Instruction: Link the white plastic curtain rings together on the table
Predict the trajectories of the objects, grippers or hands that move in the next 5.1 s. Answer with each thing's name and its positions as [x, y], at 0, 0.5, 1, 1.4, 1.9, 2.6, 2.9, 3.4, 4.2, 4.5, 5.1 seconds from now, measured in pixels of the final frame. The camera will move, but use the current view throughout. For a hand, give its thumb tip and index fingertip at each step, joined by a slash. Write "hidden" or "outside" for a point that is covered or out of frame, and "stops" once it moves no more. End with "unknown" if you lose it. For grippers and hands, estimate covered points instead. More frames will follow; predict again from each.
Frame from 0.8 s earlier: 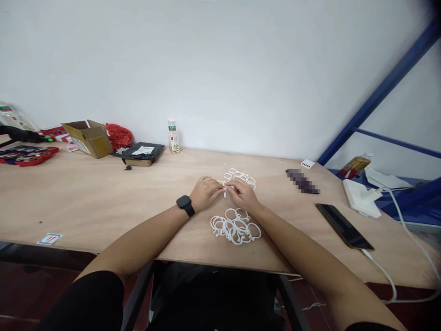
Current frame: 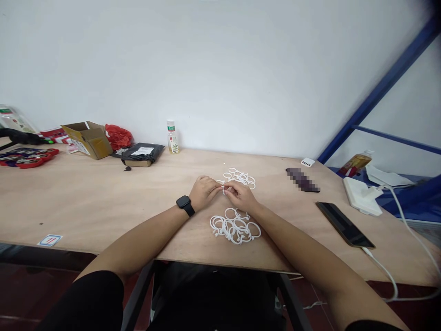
white plastic curtain ring: [230, 213] [230, 213] [230, 213] [227, 208] [219, 190] [221, 192] [223, 193] [236, 182] hidden hidden hidden
white plastic curtain ring: [241, 212] [241, 212] [241, 212] [241, 212] [241, 212] [241, 212] [241, 212] [241, 212] [223, 188] [220, 189] [222, 194]
left hand: [223, 188]/[222, 188] [226, 195]/[229, 188] [229, 212]/[227, 209] [224, 207]/[226, 206] [216, 185]/[214, 189] [223, 191]/[222, 190] [223, 191]/[222, 191] [233, 217]/[241, 205] [223, 193]/[221, 193] [224, 193]/[224, 185] [224, 191]/[226, 191]
right hand: [225, 191]/[222, 187] [233, 183]/[228, 180] [230, 185]/[226, 181] [230, 185]/[227, 182] [223, 195]/[221, 190] [226, 190]/[221, 190] [226, 191]/[221, 191] [238, 180]/[234, 176] [228, 189]/[224, 187] [227, 190]/[223, 189] [226, 191]/[223, 192]

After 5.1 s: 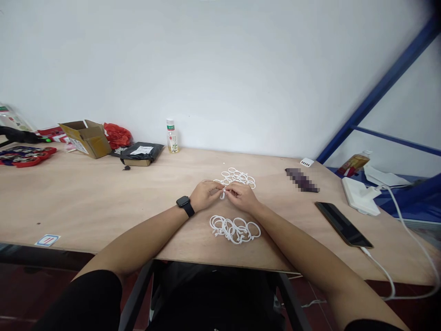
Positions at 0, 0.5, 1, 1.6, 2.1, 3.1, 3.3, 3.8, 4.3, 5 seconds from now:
white plastic curtain ring: [223, 194] [223, 194] [238, 178] hidden hidden hidden hidden hidden hidden hidden
white plastic curtain ring: hidden hidden hidden [224, 212] [222, 195] [223, 190] [222, 191] [228, 187] [229, 188] hidden
white plastic curtain ring: hidden hidden hidden hidden hidden [218, 204] [218, 204] [218, 204] [216, 202] [218, 189]
left hand: [224, 191]/[226, 190] [223, 191]/[226, 191] [229, 217]/[234, 202] [231, 221]/[229, 216] [227, 194]/[224, 197] [224, 189]/[223, 188] [224, 190]/[224, 190] [222, 186]/[223, 183] [218, 203]/[219, 201] [219, 186]/[217, 187]
right hand: [226, 191]/[223, 192] [227, 190]/[223, 194] [240, 177]/[239, 171] [237, 180]/[234, 179] [232, 185]/[228, 183] [227, 189]/[224, 188] [227, 189]/[223, 189] [228, 186]/[225, 185] [234, 182]/[231, 180] [224, 193]/[220, 191]

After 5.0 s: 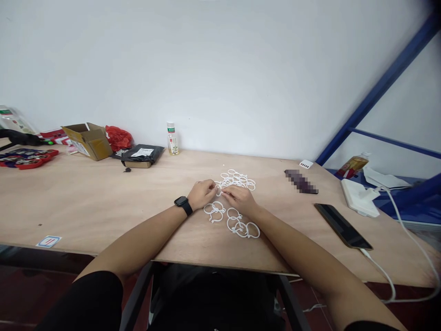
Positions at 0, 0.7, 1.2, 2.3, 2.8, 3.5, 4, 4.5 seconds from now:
white plastic curtain ring: [217, 207] [217, 207] [217, 207] [217, 206] [219, 199] [220, 196] [220, 195] [229, 187]
left hand: [218, 188]/[217, 189] [222, 196]/[224, 189] [222, 194]/[223, 179] [222, 206]/[219, 206] [220, 204]/[221, 203] [223, 194]/[225, 193] [223, 192]/[224, 193] [222, 206]/[223, 192]
right hand: [223, 194]/[219, 193] [223, 194]/[221, 195] [227, 189]/[223, 189] [228, 190]/[225, 191] [227, 191]/[224, 192] [226, 194]/[221, 194] [225, 193]/[222, 194] [235, 182]/[232, 181]

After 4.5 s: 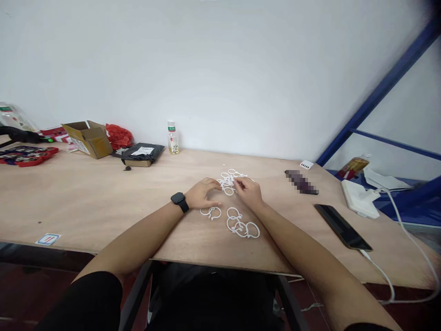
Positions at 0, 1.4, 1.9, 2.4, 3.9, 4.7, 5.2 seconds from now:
white plastic curtain ring: [216, 212] [217, 201] [220, 197] [219, 197] [223, 193] stops
left hand: [222, 205]/[223, 191] [221, 205]/[224, 198] [213, 195]/[224, 194] [217, 190]/[224, 188] [223, 191]/[225, 190] stops
right hand: [235, 181]/[232, 180] [229, 189]/[224, 188] [228, 191]/[223, 190] [222, 199]/[220, 198] [226, 191]/[223, 191] [226, 193]/[224, 195] [225, 193]/[221, 190]

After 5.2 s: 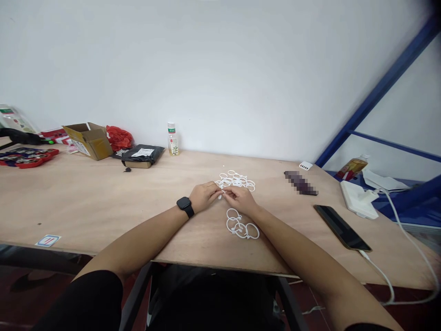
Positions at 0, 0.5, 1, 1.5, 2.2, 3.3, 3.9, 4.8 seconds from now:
white plastic curtain ring: [221, 195] [231, 184] hidden hidden hidden hidden hidden hidden
white plastic curtain ring: hidden [216, 189] [219, 188] [220, 191] [219, 193] [223, 195] [231, 186] hidden
bunch of white curtain rings: [240, 226] [240, 226] [240, 226] [240, 226] [240, 226] [240, 226] [246, 229] [222, 209]
left hand: [222, 192]/[221, 193] [212, 192]/[219, 187] [220, 189]/[221, 182] [223, 196]/[227, 184] [222, 196]/[226, 189] [222, 195]/[222, 196] [246, 249]/[256, 234] [230, 206]/[230, 203]
right hand: [224, 194]/[221, 192] [235, 184]/[233, 178] [225, 193]/[222, 189] [223, 194]/[220, 195] [223, 197]/[221, 193] [226, 194]/[223, 196] [236, 183]/[233, 179] [233, 186]/[229, 186]

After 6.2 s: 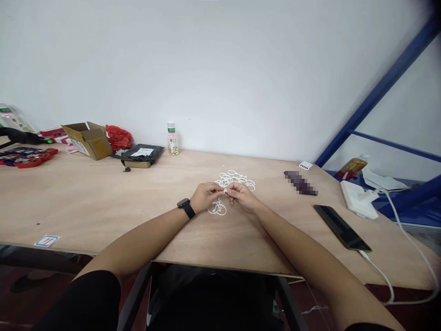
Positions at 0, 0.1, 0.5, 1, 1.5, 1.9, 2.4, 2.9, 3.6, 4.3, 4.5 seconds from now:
white plastic curtain ring: [213, 208] [213, 208] [213, 208] [213, 208] [214, 205] [218, 197] [221, 193] [222, 193] [224, 196] [225, 193] [227, 191]
left hand: [227, 193]/[226, 193] [227, 194]/[225, 195] [227, 196]/[225, 197] [226, 196]/[228, 185] [216, 199]/[221, 197] [219, 190]/[223, 191] [223, 194]/[226, 190] [223, 190]/[224, 192] [223, 191]/[222, 195] [223, 189]/[223, 190] [222, 193]/[224, 187]

